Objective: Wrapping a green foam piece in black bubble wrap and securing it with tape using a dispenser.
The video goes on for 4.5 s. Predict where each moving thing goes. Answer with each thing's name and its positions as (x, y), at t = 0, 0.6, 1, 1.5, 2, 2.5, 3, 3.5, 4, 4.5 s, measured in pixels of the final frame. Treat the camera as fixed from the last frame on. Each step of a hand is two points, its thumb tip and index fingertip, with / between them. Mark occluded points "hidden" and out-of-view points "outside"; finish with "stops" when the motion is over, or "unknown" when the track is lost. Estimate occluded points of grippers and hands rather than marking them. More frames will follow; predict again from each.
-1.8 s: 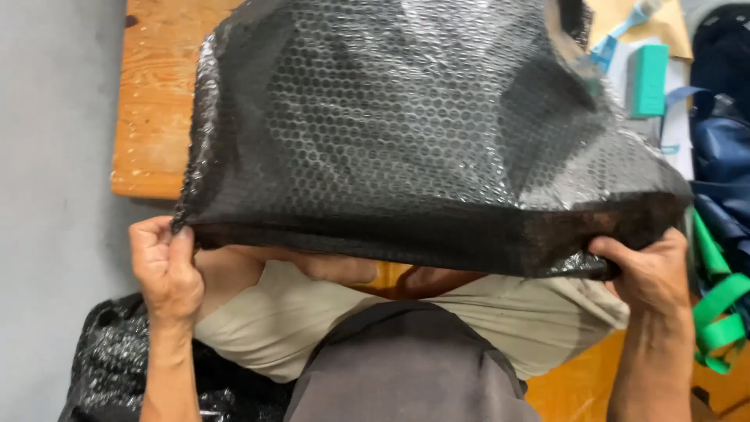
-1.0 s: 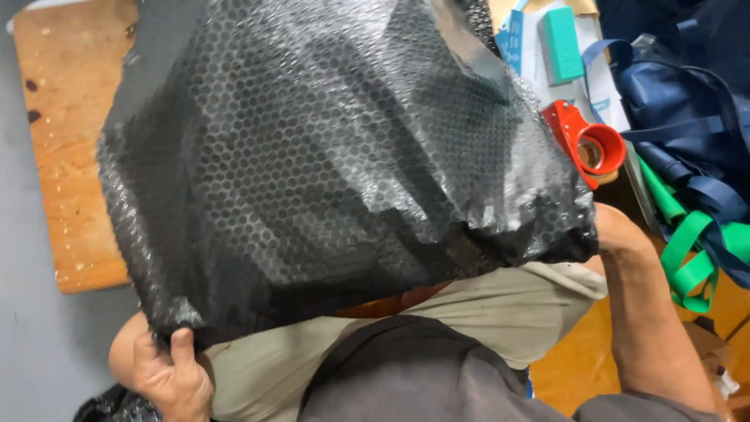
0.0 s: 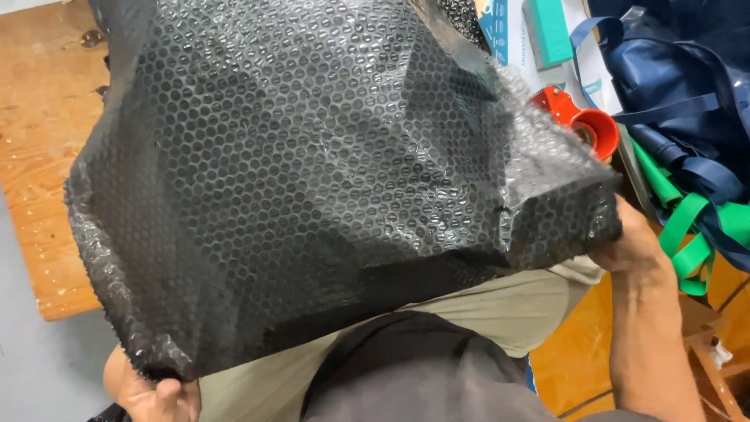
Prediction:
black bubble wrap sheet: (316, 170) (308, 177) (317, 186) (322, 188) (317, 198) (310, 149) (313, 123) (309, 113) (311, 101) (310, 84)
green zippered bag with white foam: hidden hidden hidden (98, 130) (98, 130) (98, 130) (98, 130) (103, 168) (108, 143) (108, 143)
left hand: (172, 389)/(153, 327) (159, 358)/(152, 346) (147, 369)/(142, 350) (210, 405)/(189, 385) outside/(119, 351) (54, 132)/(126, 136) (114, 4)/(125, 12) (109, 41)/(63, 61) outside outside
right hand: (596, 199)/(575, 187) (552, 244)/(561, 247) (565, 221)/(556, 200) (573, 257)/(564, 218) (624, 256)/(572, 244) (479, 55)/(467, 65) outside outside outside outside

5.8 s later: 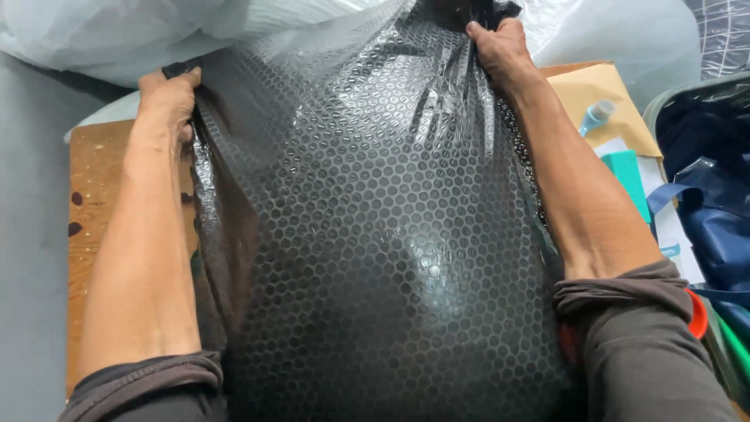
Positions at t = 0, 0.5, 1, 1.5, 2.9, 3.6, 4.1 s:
black bubble wrap sheet: (375, 223) (360, 175) (335, 180) (397, 241) (374, 258) (371, 219) (352, 264)
left hand: (193, 68)/(190, 75) outside outside outside (256, 222)/(301, 162) outside/(97, 409) (88, 117)/(57, 117)
right hand: (474, 26)/(483, 36) (514, 35)/(520, 39) (577, 241)/(578, 224) (584, 384)/(580, 371) outside/(533, 403) (569, 409)/(549, 398) (609, 45)/(597, 59)

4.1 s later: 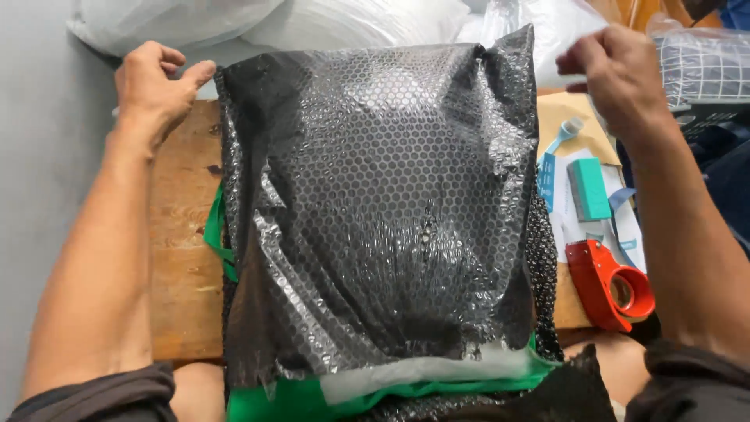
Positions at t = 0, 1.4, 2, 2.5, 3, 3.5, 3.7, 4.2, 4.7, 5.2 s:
black bubble wrap sheet: (381, 211) (391, 200) (383, 244) (383, 244) (396, 243) (395, 242) (390, 250) (375, 255) (378, 240) (372, 235)
left hand: (203, 69)/(179, 67) (201, 59)/(203, 78) (179, 255)/(178, 245) outside/(184, 387) outside/(251, 404) (229, 420)/outside outside/(221, 410) (205, 416)/(219, 411) (231, 410)/(226, 405) (218, 402)/(231, 384)
right hand: (581, 47)/(574, 57) (541, 52)/(531, 52) (602, 216)/(594, 198) (534, 369)/(561, 341) (542, 363)/(541, 349) (555, 355)/(557, 358) (550, 374)/(547, 366) (564, 367)/(576, 335) (577, 374)/(558, 349) (502, 420)/(483, 404)

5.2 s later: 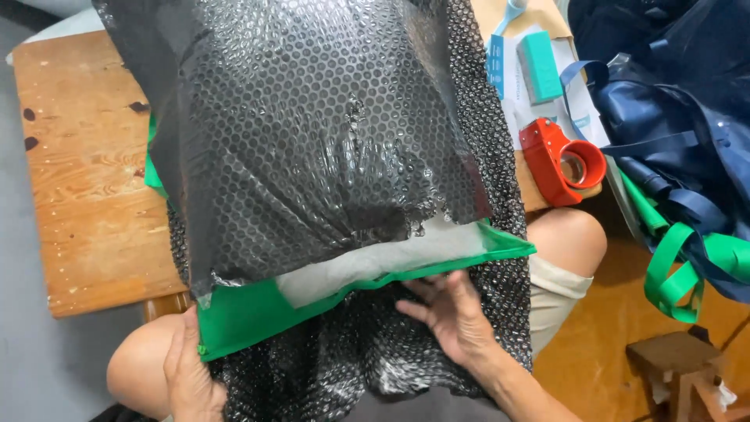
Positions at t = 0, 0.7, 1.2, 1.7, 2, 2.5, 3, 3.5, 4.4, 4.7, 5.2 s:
black bubble wrap sheet: (328, 158) (325, 143) (322, 117) (322, 134) (325, 131) (315, 142) (315, 152) (333, 173) (315, 122) (316, 126) (308, 112)
green zippered bag with white foam: (352, 272) (352, 267) (354, 213) (340, 220) (341, 218) (143, 113) stops
left hand: (193, 325)/(205, 311) (229, 307)/(233, 297) (226, 292)/(222, 288) (182, 278)/(175, 285) (178, 302)/(166, 303) (190, 326)/(177, 317) (207, 357)/(202, 342) (87, 421)/(92, 389) outside/(90, 215) outside/(99, 206) (93, 245)/(49, 221)
right hand: (457, 280)/(442, 275) (391, 254)/(371, 248) (392, 198)/(381, 194) (369, 212)/(361, 207) (369, 235)/(368, 227) (491, 231)/(525, 204) (502, 264)/(516, 227) (603, 249)/(592, 232) (517, 91)/(515, 109) (530, 84)/(513, 111) (499, 107)/(493, 117)

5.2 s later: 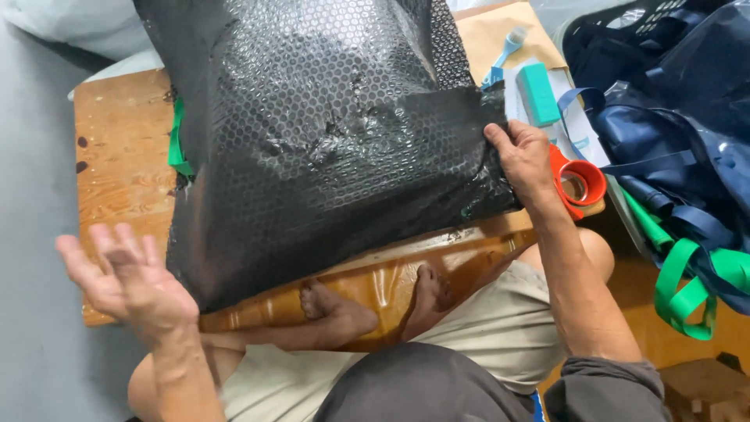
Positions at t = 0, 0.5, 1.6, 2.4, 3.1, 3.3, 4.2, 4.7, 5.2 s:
black bubble wrap sheet: (322, 141) (323, 135) (331, 142) (335, 135) (345, 138) (340, 144) (349, 152) (339, 146) (338, 140)
left hand: (127, 245)/(94, 226) (372, 221)/(367, 170) (367, 223)/(362, 174) (367, 222)/(364, 173) (342, 213)/(316, 152) (213, 180)/(166, 166) (201, 214)/(205, 212) (134, 209)/(147, 212) (184, 202)/(193, 194)
right hand: (492, 130)/(488, 139) (477, 136)/(472, 134) (484, 132)/(472, 121) (513, 136)/(502, 119) (531, 127)/(544, 125) (530, 129)/(540, 128) (536, 121)/(544, 123) (533, 121)/(542, 119) (528, 126)/(534, 124)

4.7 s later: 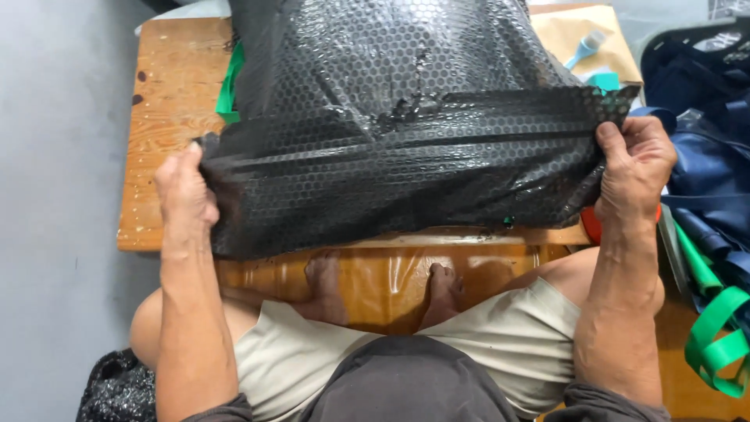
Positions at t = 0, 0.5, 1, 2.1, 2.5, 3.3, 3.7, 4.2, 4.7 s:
black bubble wrap sheet: (393, 123) (392, 117) (383, 118) (389, 116) (386, 119) (376, 147) (381, 145) (378, 138) (386, 136)
green zippered bag with white foam: (230, 88) (230, 88) (230, 88) (230, 88) (230, 88) (230, 88) (386, 207) stops
left hand: (190, 147)/(201, 152) (237, 149)/(246, 143) (172, 133)/(153, 123) (184, 129)/(176, 126) (176, 132)/(164, 128) (228, 242)/(208, 224) (276, 222)/(268, 218) (265, 215)/(254, 220) (229, 227)/(195, 239)
right hand: (605, 130)/(616, 130) (597, 135)/(604, 134) (610, 130)/(621, 131) (625, 135)/(627, 139) (635, 133)/(642, 133) (588, 208)/(585, 205) (541, 205)/(557, 196) (542, 202)/(543, 206) (521, 241)/(569, 237)

